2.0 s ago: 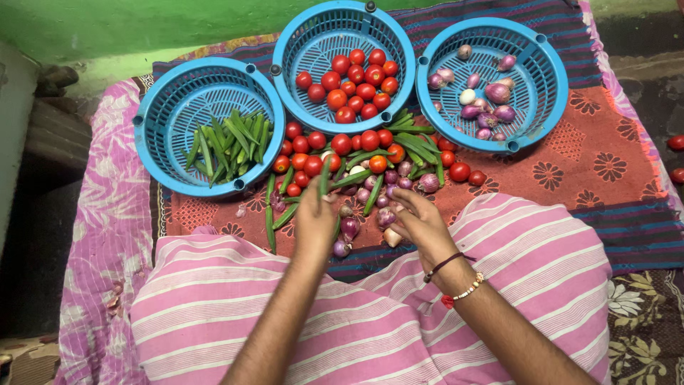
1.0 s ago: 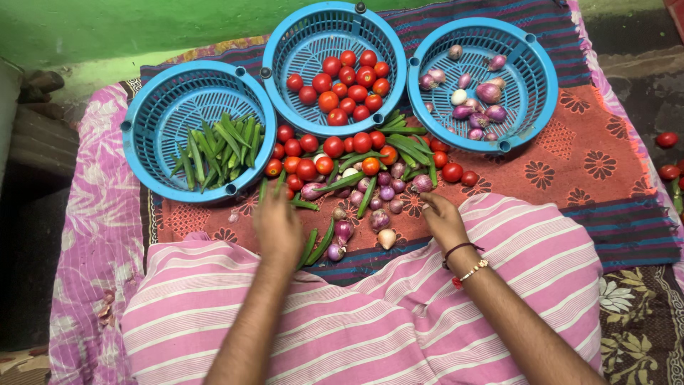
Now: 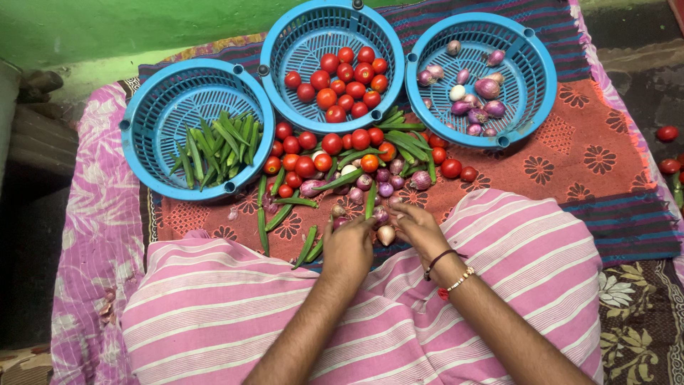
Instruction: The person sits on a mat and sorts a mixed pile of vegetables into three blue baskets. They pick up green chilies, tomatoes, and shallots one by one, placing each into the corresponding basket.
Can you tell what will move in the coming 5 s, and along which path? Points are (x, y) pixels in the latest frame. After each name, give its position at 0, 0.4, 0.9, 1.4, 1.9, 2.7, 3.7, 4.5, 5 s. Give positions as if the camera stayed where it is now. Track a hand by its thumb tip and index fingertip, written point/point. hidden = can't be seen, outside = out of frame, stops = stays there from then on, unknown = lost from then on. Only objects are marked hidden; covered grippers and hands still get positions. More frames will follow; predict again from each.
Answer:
green okra pod: (370, 201) (400, 213) (399, 203) (383, 199) (370, 199) (236, 153) (194, 164) stops
curved green okra pod: (342, 180) (342, 180) (342, 180) (342, 180) (342, 180) (342, 180) (346, 185) (372, 204) (418, 215)
left hand: (367, 233)/(375, 218) (390, 249)/(403, 230) (390, 224)/(375, 196) (384, 222)/(373, 194) (372, 223)/(357, 193) (242, 174)/(248, 169) (339, 230)/(342, 202) (372, 236)/(378, 211) (400, 251)/(403, 221)
right hand: (399, 217)/(393, 205) (407, 204)/(392, 207) (398, 207)/(383, 198) (399, 207)/(387, 192) (394, 209)/(382, 195) (425, 213)/(423, 198) (422, 217)/(417, 203) (409, 212)/(401, 207) (421, 201)/(403, 192)

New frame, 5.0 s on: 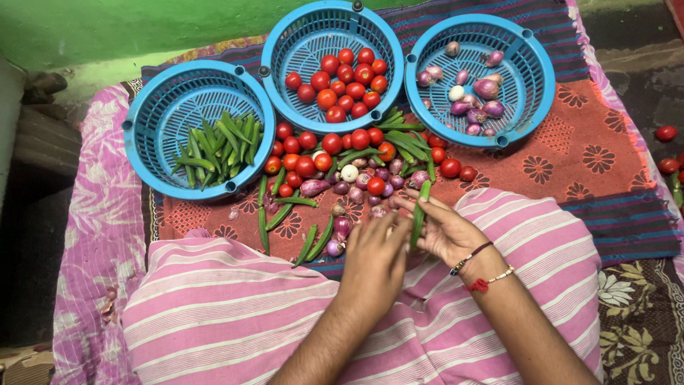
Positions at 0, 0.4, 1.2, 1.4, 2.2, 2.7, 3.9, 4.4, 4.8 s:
curved green okra pod: (420, 214) (403, 198) (394, 211) (402, 210) (378, 203) (298, 176) (254, 110) stops
short green okra pod: (308, 244) (308, 244) (308, 244) (308, 244) (308, 244) (308, 244) (315, 234) (365, 199) (398, 201)
left hand: (402, 249)/(405, 220) (399, 223)/(380, 192) (391, 235)/(388, 195) (399, 235)/(391, 197) (381, 223)/(370, 196) (302, 186)/(291, 167) (318, 250)/(319, 239) (364, 233)/(369, 207) (397, 230)/(389, 192)
right hand: (423, 200)/(405, 191) (408, 203)/(392, 191) (408, 203)/(385, 199) (402, 211)/(384, 205) (405, 213)/(391, 199) (423, 207)/(421, 192) (421, 225)/(414, 209) (405, 204)/(391, 200) (420, 176)/(391, 184)

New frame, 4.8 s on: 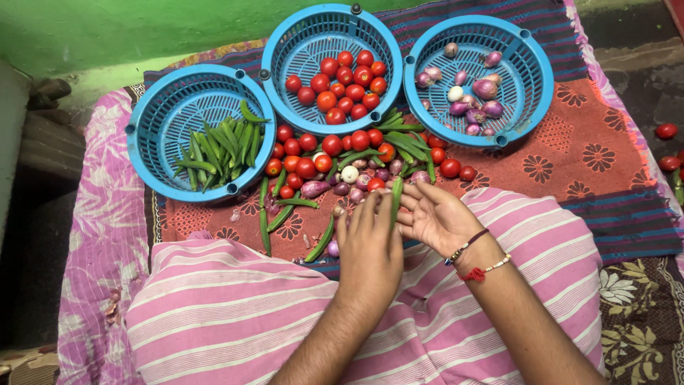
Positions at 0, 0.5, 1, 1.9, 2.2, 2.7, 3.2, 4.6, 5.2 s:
short green okra pod: (395, 201) (380, 200) (390, 198) (399, 199) (381, 196) (373, 196) (302, 174) (176, 154) (176, 154)
long green okra pod: (322, 243) (322, 243) (322, 243) (322, 243) (322, 243) (322, 243) (322, 243) (330, 230) (355, 203)
left hand: (395, 231)/(387, 192) (387, 227)/(371, 201) (383, 228)/(377, 197) (378, 233)/(383, 198) (369, 226)/(366, 193) (370, 219)/(365, 196) (300, 184)/(296, 168) (325, 262)/(337, 238) (352, 237)/(367, 212)
right hand: (419, 177)/(390, 185) (405, 196)/(390, 187) (397, 197)/(386, 188) (416, 190)/(406, 180) (423, 182)/(415, 169) (397, 206)/(385, 190) (412, 203)/(405, 189) (420, 215)/(411, 203) (398, 212)/(384, 211)

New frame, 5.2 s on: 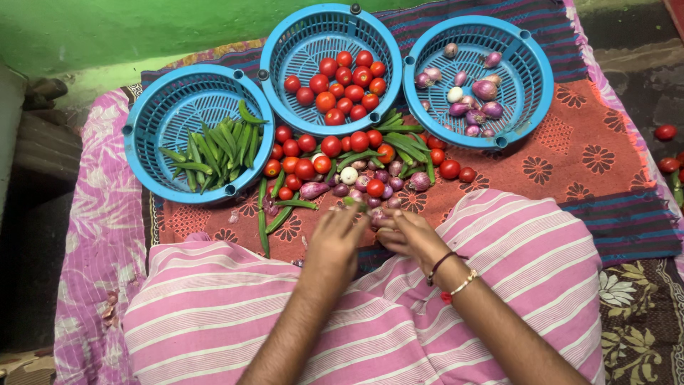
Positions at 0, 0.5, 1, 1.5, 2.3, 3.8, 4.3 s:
long green okra pod: (354, 204) (403, 217) (389, 205) (372, 204) (210, 153) (227, 152) (227, 152)
slender green okra pod: (263, 232) (263, 232) (263, 232) (263, 232) (263, 232) (276, 220) (330, 202)
left hand: (352, 238)/(366, 214) (377, 240)/(378, 216) (391, 227)/(376, 194) (378, 217)/(364, 190) (202, 155)/(209, 156) (285, 230)/(291, 236) (332, 224)/(340, 218)
right hand: (398, 213)/(384, 212) (405, 200)/(387, 195) (410, 196)/(388, 189) (407, 195)/(387, 189) (426, 211)/(421, 200) (422, 219)/(416, 205) (402, 220)/(397, 206)

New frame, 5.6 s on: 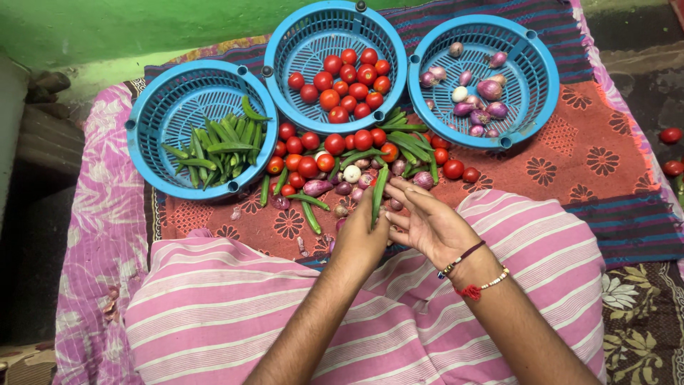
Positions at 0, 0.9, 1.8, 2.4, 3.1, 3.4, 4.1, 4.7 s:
slender green okra pod: (378, 194) (264, 159) hidden hidden hidden hidden hidden hidden
green okra pod: (311, 217) (311, 217) (305, 213) (328, 222) (417, 207) (407, 197) (385, 201) (388, 187)
left hand: (386, 214)/(371, 183) (260, 168)/(258, 159) (321, 234)/(319, 222) (338, 233)/(335, 219) (404, 251)/(403, 218) (395, 222)/(373, 191) (381, 228)/(377, 192) (379, 225)/(368, 187)
right hand: (408, 192)/(388, 179) (431, 203)/(425, 203) (423, 219)/(422, 205) (411, 222)/(409, 208) (412, 205)/(399, 195) (404, 204)/(389, 194) (395, 199)/(379, 192) (401, 203)/(386, 191)

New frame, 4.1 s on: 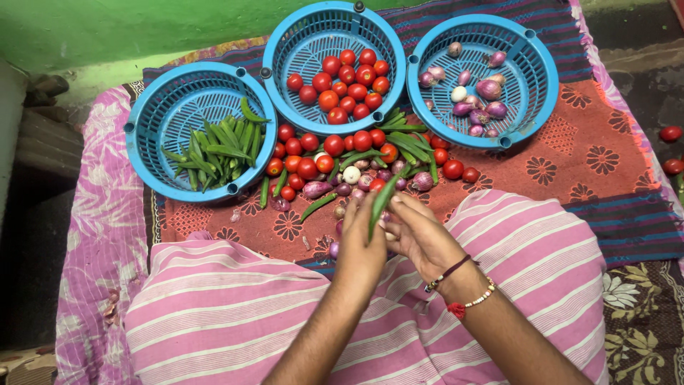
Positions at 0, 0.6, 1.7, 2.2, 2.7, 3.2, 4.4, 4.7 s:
green okra pod: (382, 201) (384, 188) (205, 147) (202, 153) stops
thin green okra pod: (317, 204) (317, 204) (317, 204) (317, 204) (319, 202) (342, 199) (385, 208) (374, 201)
left hand: (379, 228)/(374, 192) (377, 226)/(366, 188) (196, 147)/(174, 138) (295, 224)/(297, 207) (311, 230)/(312, 216) (338, 233)/(341, 215) (384, 229)/(374, 198) (375, 225)/(370, 200)
right hand: (392, 199)/(377, 193) (399, 203)/(384, 191) (436, 203)/(434, 188) (434, 210)/(431, 195) (430, 214)/(424, 200) (417, 217)/(409, 203) (405, 208)/(387, 199) (401, 209)/(382, 197)

